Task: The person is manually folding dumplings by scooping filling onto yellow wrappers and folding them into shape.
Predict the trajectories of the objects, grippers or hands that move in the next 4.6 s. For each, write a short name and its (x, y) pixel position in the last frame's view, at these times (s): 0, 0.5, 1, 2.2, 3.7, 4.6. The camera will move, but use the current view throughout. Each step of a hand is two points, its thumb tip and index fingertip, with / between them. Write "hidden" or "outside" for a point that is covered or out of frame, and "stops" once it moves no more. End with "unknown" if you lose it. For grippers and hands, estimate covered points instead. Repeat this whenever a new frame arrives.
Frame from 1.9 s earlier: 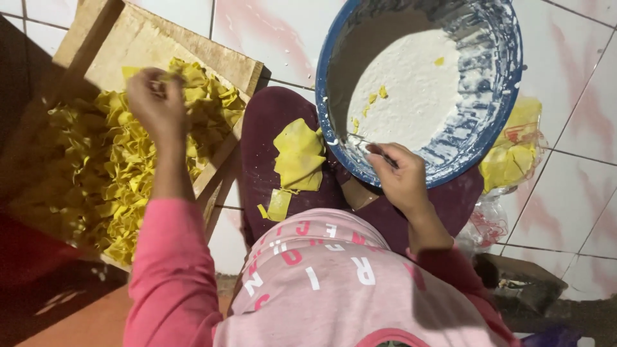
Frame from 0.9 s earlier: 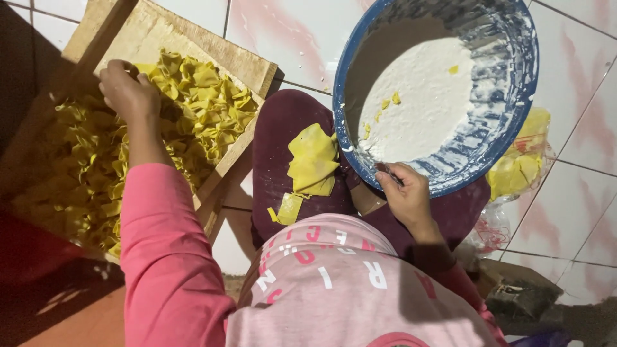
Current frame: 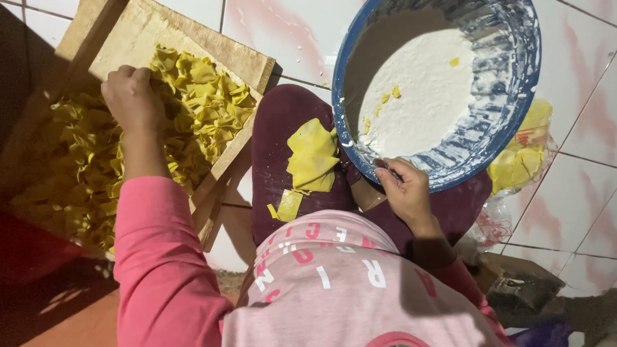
metal fork: (379, 163) (375, 160) (386, 150) (386, 145) (365, 152) (364, 177)
yellow dumpling wrapper: (312, 149) (312, 149) (313, 149) (312, 158) (326, 142) (355, 179)
left hand: (147, 78)/(150, 73) (144, 86)/(152, 96) (311, 167)/(313, 156) (277, 165)/(275, 159) (295, 129)/(309, 131) (340, 152)/(355, 141)
right hand: (379, 172)/(377, 162) (379, 170)/(378, 158) (403, 160)/(397, 153) (404, 154)/(396, 156) (389, 169)/(386, 159) (370, 167)/(363, 165)

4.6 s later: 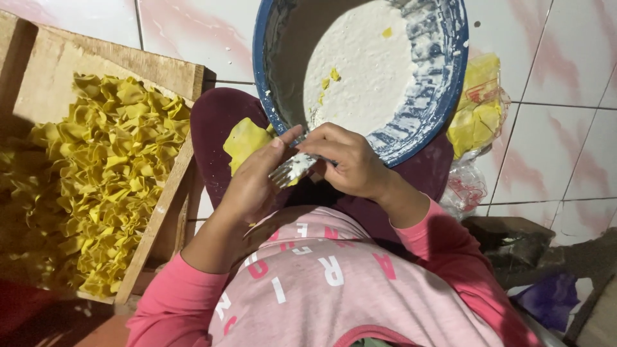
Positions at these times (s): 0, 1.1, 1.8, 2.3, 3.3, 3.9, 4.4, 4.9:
metal fork: (307, 162) (320, 140) (295, 148) (308, 133) (344, 133) (349, 129) (352, 139) (314, 141)
yellow dumpling wrapper: (292, 166) (295, 160) (291, 159) (197, 132) (60, 86) stops
yellow dumpling wrapper: (247, 143) (247, 143) (247, 143) (247, 143) (247, 143) (264, 146) (245, 148) (285, 138)
left hand: (277, 141)/(297, 127) (289, 161)/(290, 146) (289, 158)/(292, 147) (201, 133)/(196, 123) (249, 154)/(252, 151) (254, 163)/(254, 165) (212, 143)/(221, 148) (256, 129)/(274, 114)
right hand: (312, 150)/(302, 150) (315, 153)/(312, 156) (310, 146)/(294, 140) (307, 141)/(302, 127) (362, 138)/(353, 134) (370, 129)/(360, 130) (360, 140)/(355, 138) (321, 153)/(319, 140)

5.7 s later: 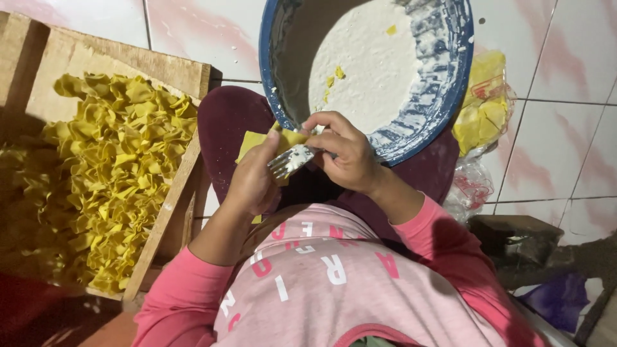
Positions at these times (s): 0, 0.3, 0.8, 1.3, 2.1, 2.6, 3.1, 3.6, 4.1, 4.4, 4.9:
metal fork: (307, 153) (305, 151) (306, 159) (297, 162) (298, 142) (287, 143) (363, 123) (356, 124) (350, 124) (360, 128) (351, 136)
yellow dumpling wrapper: (289, 143) (288, 164) (292, 150) (289, 158) (292, 150) (259, 154) (50, 99) (67, 104) stops
yellow dumpling wrapper: (254, 147) (254, 147) (254, 147) (254, 147) (254, 147) (254, 147) (254, 147) (254, 147) (264, 149) (270, 152) (255, 142)
left hand: (269, 137)/(289, 144) (273, 136)/(295, 130) (291, 153)/(294, 143) (288, 160)/(289, 146) (288, 158)/(290, 147) (270, 160)/(266, 146) (50, 114)/(51, 106) (77, 105)/(66, 96) (275, 174)/(280, 166) (247, 161)/(248, 165) (222, 144)/(229, 148)
right hand: (314, 142)/(303, 144) (313, 145)/(299, 145) (311, 147)/(293, 149) (311, 149)/(288, 146) (298, 153)/(298, 142) (290, 151)/(283, 135) (360, 138)/(358, 128) (363, 138)/(359, 124) (365, 130)/(357, 129) (373, 128)/(378, 132) (359, 138)/(353, 139)

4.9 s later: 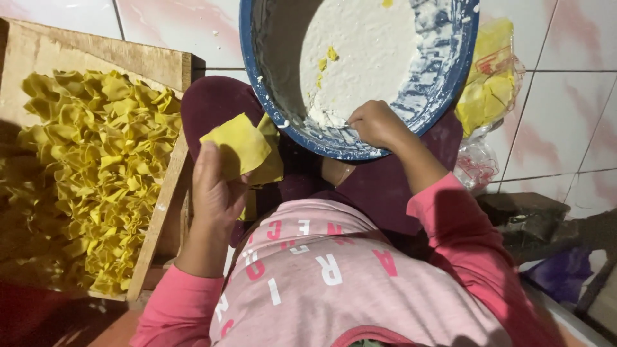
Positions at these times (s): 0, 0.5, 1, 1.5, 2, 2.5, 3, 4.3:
metal fork: (347, 123) (311, 124) (336, 134) (308, 140) (307, 149) (294, 159) (315, 132) (339, 111)
yellow dumpling wrapper: (237, 145) (292, 128) (282, 124) (287, 161) (283, 148) (284, 152) (293, 153) (4, 108)
left hand: (208, 143)/(215, 147) (261, 122)/(280, 117) (247, 108)/(272, 103) (283, 130)/(299, 142) (282, 150)/(294, 134) (287, 157)/(292, 143) (289, 155)/(286, 139) (3, 109)/(1, 109)
right hand: (355, 125)/(349, 126) (326, 137)/(320, 128) (323, 140)/(329, 119) (299, 145)/(297, 127) (318, 136)/(302, 142) (312, 146)/(289, 148) (308, 144)/(310, 153) (343, 126)/(340, 113)

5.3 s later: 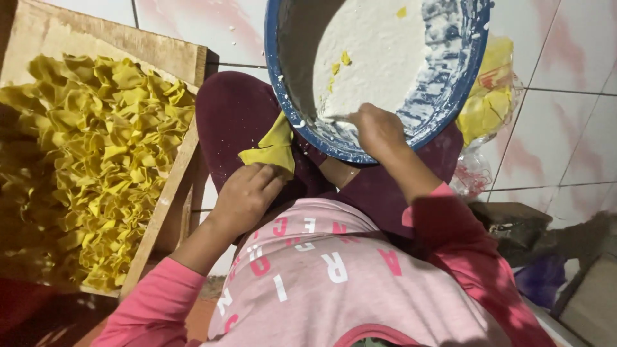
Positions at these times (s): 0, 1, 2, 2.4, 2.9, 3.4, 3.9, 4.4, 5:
metal fork: (343, 118) (332, 124) (304, 117) (291, 118) (242, 187) (263, 129) (269, 134) (274, 130) (278, 128)
yellow dumpling wrapper: (267, 159) (255, 142) (277, 119) (175, 113) (96, 176) (193, 170) (244, 187) (249, 184) (255, 179)
small yellow wrapper scrap: (243, 203) (243, 203) (243, 203) (243, 203) (230, 205) (244, 166) (245, 158) (249, 154) (250, 150)
left hand: (286, 182)/(286, 176) (241, 148)/(247, 148) (237, 103)/(257, 95) (112, 102)/(146, 80) (40, 174)/(73, 137) (161, 149)/(188, 132) (213, 147)/(225, 179) (222, 146)/(233, 174) (229, 144)/(242, 165)
right hand: (362, 121)/(349, 121) (349, 132)/(340, 126) (313, 124)/(309, 118) (304, 130)/(296, 126) (235, 192)/(240, 195) (263, 152)/(252, 152) (263, 160)/(258, 151) (264, 150)/(270, 149) (270, 146)/(275, 146)

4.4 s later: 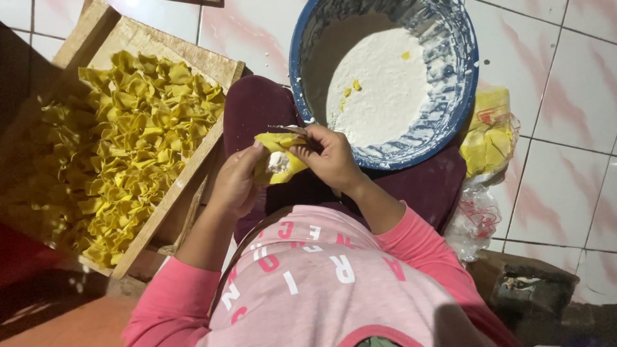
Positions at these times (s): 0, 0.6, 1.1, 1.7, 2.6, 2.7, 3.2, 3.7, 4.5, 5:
metal fork: (302, 132) (304, 132) (307, 124) (310, 158) (327, 159) (325, 163) (326, 156) (320, 128) (317, 114) (319, 114)
yellow dumpling wrapper: (279, 162) (282, 162) (283, 161) (279, 149) (291, 145) (294, 146) (298, 143) (291, 156) (79, 49) (94, 66)
left hand: (256, 143)/(260, 168) (260, 144)/(268, 164) (262, 147)/(275, 154) (257, 136)/(274, 134) (284, 160)/(286, 150) (290, 157)/(290, 156) (296, 148)/(295, 147) (291, 155)/(300, 145) (77, 59)/(72, 53) (90, 71)/(88, 72)
right hand: (291, 148)/(296, 148) (296, 147)/(300, 147) (292, 152)/(304, 143) (300, 158)/(295, 154) (316, 153)/(314, 150) (312, 156)/(311, 153) (307, 149)/(313, 136) (298, 145)/(311, 134) (313, 122)/(315, 107) (307, 118)/(315, 110)

